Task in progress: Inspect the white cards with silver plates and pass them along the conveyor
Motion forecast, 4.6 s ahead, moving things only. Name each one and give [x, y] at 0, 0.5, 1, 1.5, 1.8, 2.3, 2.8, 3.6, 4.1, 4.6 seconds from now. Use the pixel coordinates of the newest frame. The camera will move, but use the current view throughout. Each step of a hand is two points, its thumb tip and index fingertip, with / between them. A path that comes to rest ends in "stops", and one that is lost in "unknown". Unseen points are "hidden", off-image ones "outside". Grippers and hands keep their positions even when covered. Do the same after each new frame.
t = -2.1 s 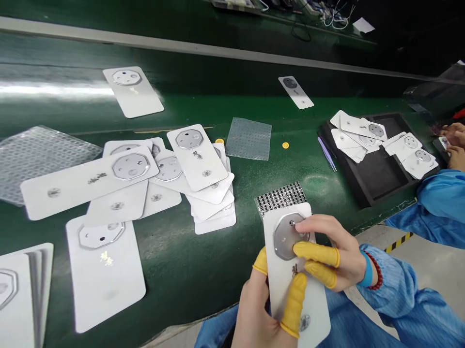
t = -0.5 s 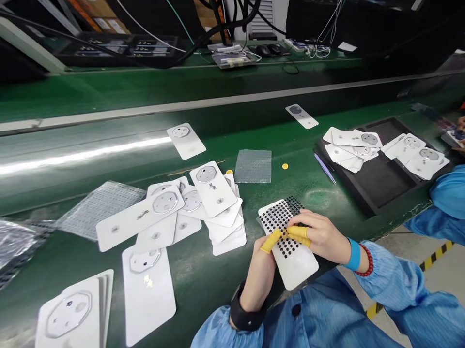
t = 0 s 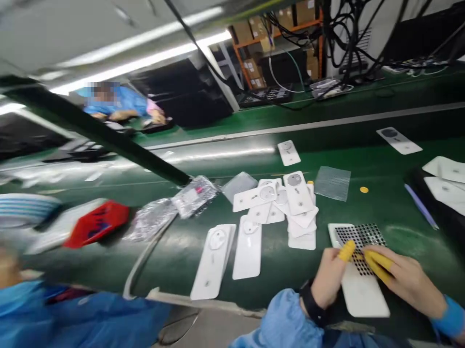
white card with silver plate: [359, 273] [350, 291] [370, 304] [376, 314] [376, 319] [375, 327] [377, 326] [378, 322] [379, 318] [376, 315]
left hand: [351, 248]/[345, 255] [356, 287]/[325, 242] [379, 307]/[353, 254] [382, 315]/[357, 263] [381, 331]/[357, 275] [382, 339]/[353, 276] [390, 332]/[360, 271] [389, 347]/[351, 269] [390, 338]/[357, 270] [382, 338]/[356, 276]
right hand: [378, 267]/[365, 264] [374, 264]/[370, 260] [372, 274]/[363, 269] [375, 278]/[363, 271] [397, 311]/[356, 273] [379, 311]/[363, 290] [387, 322]/[365, 288] [393, 320]/[372, 293] [387, 317]/[376, 299] [391, 312]/[373, 290]

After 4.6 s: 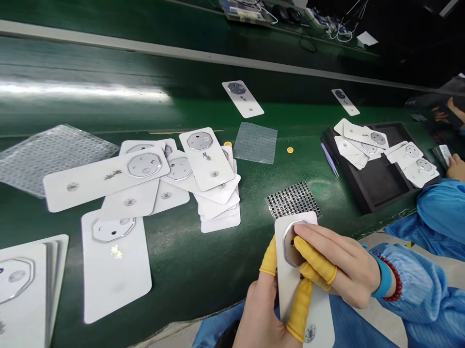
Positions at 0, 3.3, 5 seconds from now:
white card with silver plate: [304, 280] [384, 188] [384, 188]
sheet of black dot stickers: [293, 202] [293, 202] [286, 214]
white card with silver plate: [345, 102] [372, 76] [312, 152]
white card with silver plate: [243, 99] [243, 99] [233, 171]
left hand: [306, 287]/[285, 240] [275, 175]/[267, 168] [242, 171]/[200, 139]
right hand: [316, 270]/[300, 252] [375, 80]/[373, 80] [275, 224]/[273, 196]

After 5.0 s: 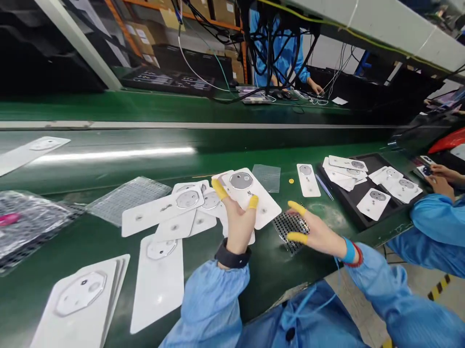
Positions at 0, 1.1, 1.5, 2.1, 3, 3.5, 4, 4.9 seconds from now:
sheet of black dot stickers: [292, 230] [291, 230] [291, 227] [289, 227] [302, 224] stops
white card with silver plate: [254, 196] [280, 246] [280, 246] [280, 246] [283, 288] [288, 308] [292, 303] [298, 305]
left hand: [260, 196]/[233, 178] [287, 235]/[284, 240] [283, 242]/[283, 240] [280, 243]/[282, 239] [290, 279]/[263, 247] [294, 304]/[272, 265] unknown
right hand: [285, 239]/[281, 215] [287, 239]/[281, 235] [289, 238]/[281, 238] [287, 242]/[280, 239] [290, 260]/[278, 261] [296, 273]/[282, 274] [311, 285]/[288, 289] [318, 296]/[299, 282]

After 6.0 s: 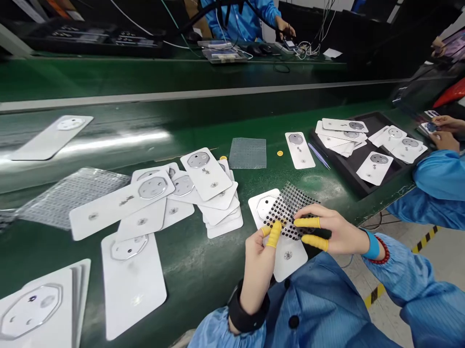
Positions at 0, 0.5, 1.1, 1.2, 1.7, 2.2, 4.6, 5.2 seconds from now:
sheet of black dot stickers: [292, 211] [290, 209] [288, 201] stops
white card with silver plate: [279, 235] [279, 235] [251, 270] [258, 276] [282, 274] [292, 282] [364, 162] [356, 163]
left hand: [287, 226]/[287, 228] [278, 235]/[279, 233] [256, 253]/[215, 235] [262, 260]/[207, 241] [296, 273]/[265, 236] [287, 281]/[272, 249] [368, 200]/[370, 183] [366, 198]/[364, 191]
right hand: [302, 236]/[292, 228] [289, 225]/[278, 224] [292, 202]/[289, 205] [290, 206]/[287, 208] [279, 246]/[272, 252] [284, 256]/[286, 244] [389, 139]/[384, 137] [370, 152]/[370, 150]

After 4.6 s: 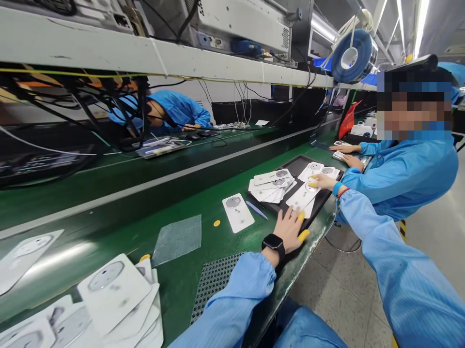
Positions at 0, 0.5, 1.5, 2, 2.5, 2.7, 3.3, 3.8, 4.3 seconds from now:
sheet of black dot stickers: [216, 280] [216, 280] [216, 280] [225, 283] [235, 286] [222, 300] [224, 309] [223, 303] [219, 283]
white card with silver plate: [25, 257] [25, 257] hidden hidden [238, 299] [221, 305] [221, 305] [221, 305] outside
right hand: [309, 174]/[307, 173] [304, 187]/[304, 184] [240, 305]/[227, 284] unknown

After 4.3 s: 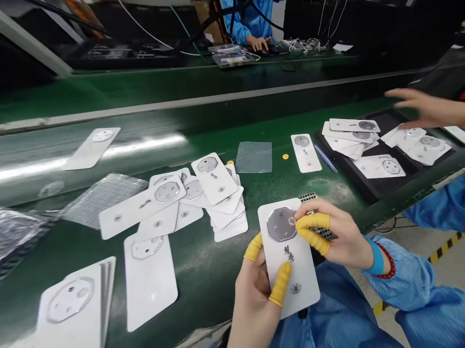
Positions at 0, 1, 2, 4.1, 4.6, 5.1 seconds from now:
white card with silver plate: [288, 257] [301, 268] [302, 275] [273, 215] [276, 214] [279, 214]
white card with silver plate: [142, 205] [142, 205] [142, 205] [150, 224] [135, 219] outside
left hand: [290, 263]/[267, 229] [307, 273]/[284, 239] [302, 281]/[280, 244] [166, 195]/[160, 191] [142, 190]/[136, 185] outside
right hand: [304, 229]/[300, 228] [311, 244]/[294, 234] [313, 272]/[297, 251] [270, 205]/[266, 198] [272, 203]/[268, 197] [276, 205]/[275, 195]

